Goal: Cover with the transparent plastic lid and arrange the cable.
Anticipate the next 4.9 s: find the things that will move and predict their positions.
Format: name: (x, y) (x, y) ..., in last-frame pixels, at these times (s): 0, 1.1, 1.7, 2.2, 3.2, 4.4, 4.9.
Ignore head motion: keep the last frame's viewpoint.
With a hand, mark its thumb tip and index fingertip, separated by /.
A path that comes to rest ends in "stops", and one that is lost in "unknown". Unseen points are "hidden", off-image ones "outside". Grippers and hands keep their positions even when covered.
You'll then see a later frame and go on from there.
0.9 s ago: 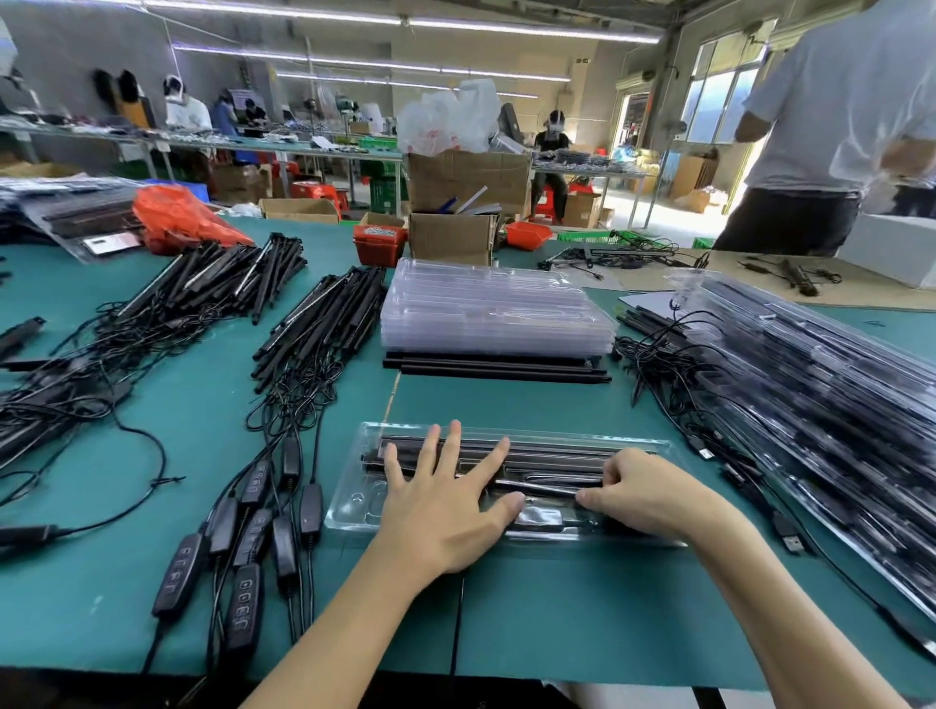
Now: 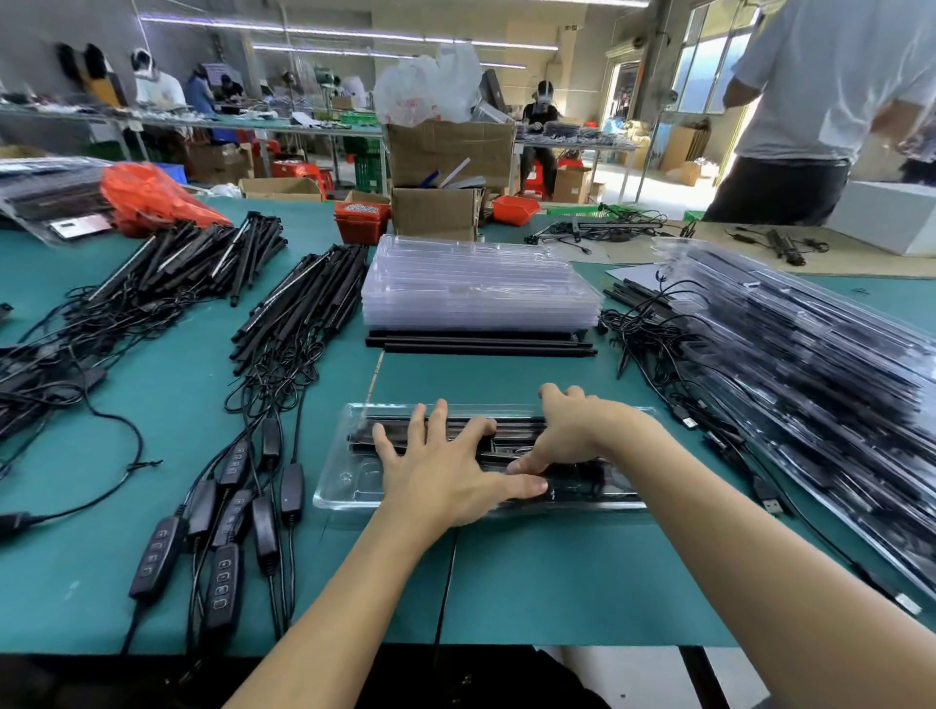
clear plastic tray with black light bars: (490, 458) (500, 459) (503, 460) (495, 456) (524, 444) (533, 418) (533, 417)
black USB cable: (445, 592) (445, 592) (445, 592) (445, 592) (444, 547) (390, 321) (328, 370)
left hand: (549, 483)/(494, 425) (509, 476)/(463, 403) (508, 482)/(459, 408) (503, 476)/(452, 409) (528, 459)/(532, 490) (358, 274)/(395, 262) (414, 413)/(387, 437)
right hand: (505, 469)/(544, 398) (514, 469)/(545, 405) (506, 477)/(534, 410) (508, 470)/(530, 388) (538, 455)/(567, 379) (533, 393)/(571, 378) (546, 386)/(574, 375)

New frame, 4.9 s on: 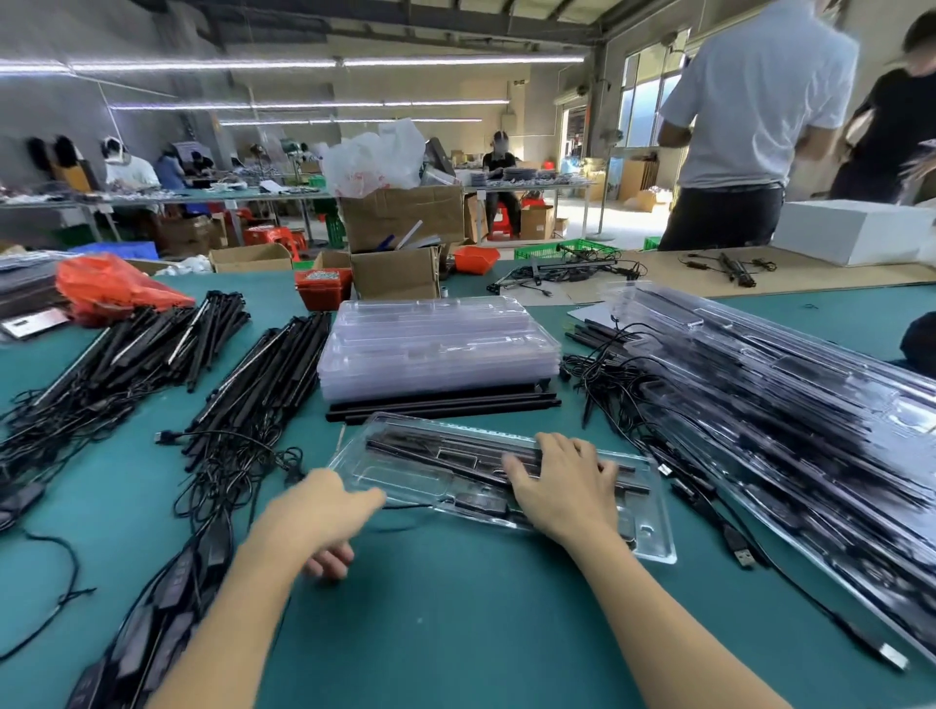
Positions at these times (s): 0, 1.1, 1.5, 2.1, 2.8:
clear plastic tray with black light bars: (500, 482) (448, 443) (539, 457) (739, 301) (774, 357)
black USB cable: (281, 462) (225, 449) (246, 468) (503, 368) (580, 413)
left hand: (373, 496)/(348, 525) (354, 425)/(319, 419) (391, 415)/(380, 429) (400, 498)/(404, 498) (395, 496)/(402, 497)
right hand: (508, 450)/(538, 432) (380, 519)/(396, 577) (477, 453)/(438, 469) (656, 263)/(638, 262) (735, 311)/(698, 330)

